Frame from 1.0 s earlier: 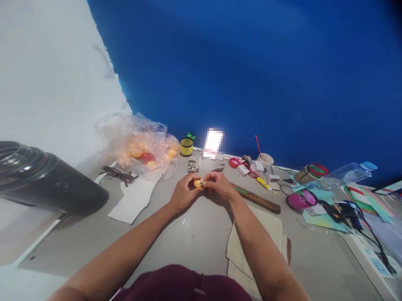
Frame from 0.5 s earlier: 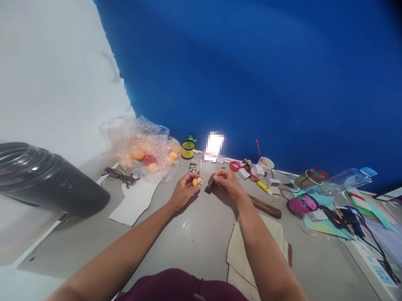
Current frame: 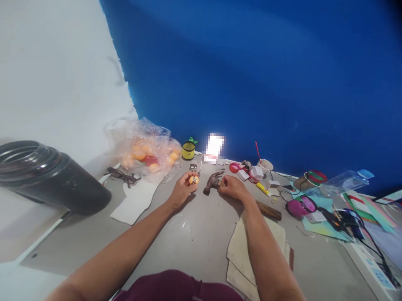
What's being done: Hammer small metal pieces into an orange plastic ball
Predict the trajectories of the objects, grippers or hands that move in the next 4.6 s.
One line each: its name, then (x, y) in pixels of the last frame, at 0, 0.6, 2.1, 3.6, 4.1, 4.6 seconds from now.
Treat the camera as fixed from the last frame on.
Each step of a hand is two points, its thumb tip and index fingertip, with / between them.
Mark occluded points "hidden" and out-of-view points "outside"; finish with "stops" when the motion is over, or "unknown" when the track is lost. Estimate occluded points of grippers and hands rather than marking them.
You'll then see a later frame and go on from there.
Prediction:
orange plastic ball with metal studs: (193, 180) (195, 182) (193, 180) hidden (186, 174) hidden
claw hammer with wooden handle: (249, 200) (243, 183) (243, 188) (241, 193) stops
right hand: (220, 189)/(222, 187) (218, 174)/(217, 175) (215, 177)/(214, 176) (196, 186)/(205, 191) (200, 183)/(208, 190) (202, 181)/(209, 189)

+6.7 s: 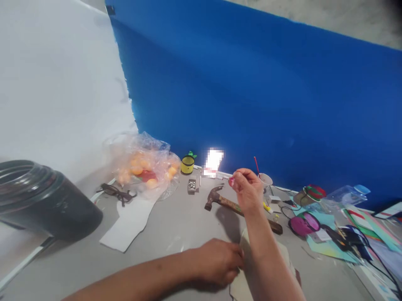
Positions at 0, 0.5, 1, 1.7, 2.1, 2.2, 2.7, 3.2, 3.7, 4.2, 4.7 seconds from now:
orange plastic ball with metal studs: hidden hidden hidden (192, 196) (196, 195) (195, 197) (197, 198) (197, 201) stops
folded beige cloth: (276, 263) (263, 266) (275, 263) (262, 276) stops
small metal tack: (234, 176) (233, 174) (231, 172) (205, 198) (207, 201) (207, 202) (205, 202) stops
left hand: (234, 274)/(237, 276) (231, 285)/(231, 280) (232, 276)/(231, 278) (200, 198)/(196, 192) (200, 201)/(198, 191) (200, 202)/(199, 192) (203, 206)/(201, 192) (203, 207)/(203, 196) stops

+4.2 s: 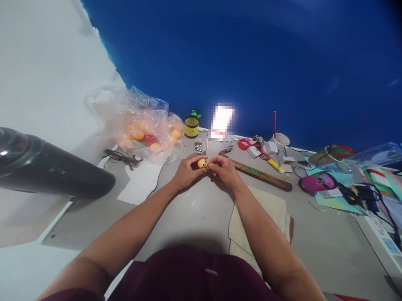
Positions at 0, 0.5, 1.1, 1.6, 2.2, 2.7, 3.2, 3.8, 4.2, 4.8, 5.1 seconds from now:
orange plastic ball with metal studs: (202, 164) (202, 163) (202, 164) (202, 163) (203, 162) (198, 160) (197, 157) (198, 158) (197, 160) (193, 161) hidden
claw hammer with wooden handle: (254, 173) (254, 173) (254, 173) (254, 173) (254, 173) (255, 173) (254, 171) (249, 160) (248, 164) (253, 175) (251, 175)
left hand: (208, 170)/(208, 159) (208, 169)/(208, 159) (208, 170)/(207, 160) (209, 170)/(208, 159) (210, 171)/(208, 158) (203, 160)/(204, 155) (203, 163)/(201, 152) (205, 165)/(204, 156) (206, 166)/(204, 157) (198, 159)/(197, 158) (196, 147)/(193, 153)
right hand: (207, 164)/(209, 166) (206, 164)/(209, 166) (206, 165)/(208, 167) (207, 164)/(208, 166) (207, 162)/(209, 164) (224, 156)/(225, 157) (225, 160)/(228, 157) (224, 153)/(223, 152) (220, 154)/(219, 153) (224, 160)/(224, 155) (224, 153)/(223, 155)

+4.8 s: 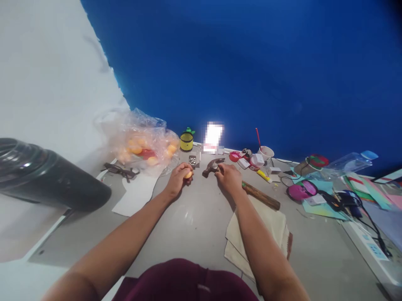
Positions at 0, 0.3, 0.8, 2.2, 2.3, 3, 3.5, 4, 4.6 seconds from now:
orange plastic ball with metal studs: (188, 173) hidden hidden hidden hidden (186, 179) (191, 187) (193, 185) (191, 182)
small metal tack: hidden hidden hidden hidden (197, 154) (199, 157) (204, 144) (209, 127) (214, 149)
left hand: (192, 171)/(191, 170) (190, 160)/(188, 166) (196, 164)/(194, 164) (194, 157)/(195, 159) (195, 156)/(195, 158) (194, 171)/(193, 172) (202, 178)/(200, 182) (203, 179)/(200, 182) (200, 172)/(199, 176)
right hand: (217, 172)/(217, 167) (216, 166)/(216, 167) (215, 165)/(215, 169) (213, 167)/(213, 170) (214, 167)/(213, 170) (200, 158)/(199, 156) (292, 116)/(283, 122) (211, 122)/(208, 129) (213, 142)/(209, 153)

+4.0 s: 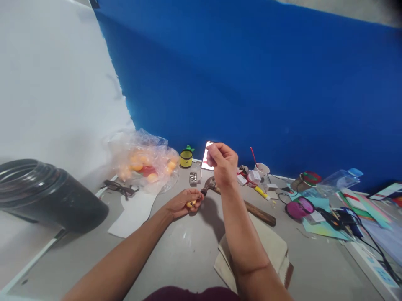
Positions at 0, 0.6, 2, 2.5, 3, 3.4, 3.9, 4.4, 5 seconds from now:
orange plastic ball with metal studs: (192, 203) (190, 200) (192, 187) (196, 188) (196, 187) (196, 189) stops
small metal tack: (208, 148) (212, 167) (201, 187) (202, 188) (203, 187) (201, 188) (200, 190) stops
left hand: (202, 197)/(199, 200) (199, 190)/(198, 193) (195, 188)/(195, 181) (200, 193)/(198, 181) (198, 192)/(197, 181) (201, 194)/(198, 184) (201, 195)/(199, 185) (201, 196)/(199, 186) (202, 198)/(199, 188)
right hand: (209, 145)/(207, 150) (211, 160)/(208, 170) (202, 185)/(204, 185) (203, 186)/(204, 185) (203, 187)/(205, 186) (202, 188)/(203, 188) (200, 191)/(201, 189) stops

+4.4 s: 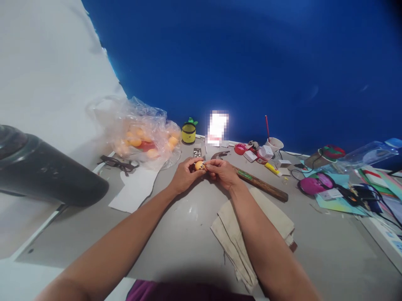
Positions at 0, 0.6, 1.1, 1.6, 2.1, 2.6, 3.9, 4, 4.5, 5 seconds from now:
orange plastic ball with metal studs: (200, 166) (200, 167) (200, 166) (198, 169) (199, 167) (198, 168) (198, 167) (196, 166) (193, 162) (191, 162)
claw hammer with wooden handle: (251, 180) (251, 180) (251, 180) (251, 180) (251, 180) (251, 180) (251, 180) (251, 180) (248, 178) (244, 166)
left hand: (206, 171)/(204, 161) (207, 173)/(204, 163) (207, 173)/(203, 163) (205, 172)/(201, 163) (205, 172)/(201, 164) (203, 173)/(201, 166) (200, 167)/(202, 161) (196, 167)/(200, 160) (197, 168)/(199, 158) (195, 166)/(195, 159)
right hand: (205, 166)/(206, 165) (205, 168)/(206, 167) (205, 167)/(206, 166) (203, 167)/(205, 168) (202, 168)/(204, 168) (202, 169)/(204, 169) (209, 158)/(211, 165) (213, 157)/(214, 162) (222, 167)/(223, 164) (220, 157)/(220, 154)

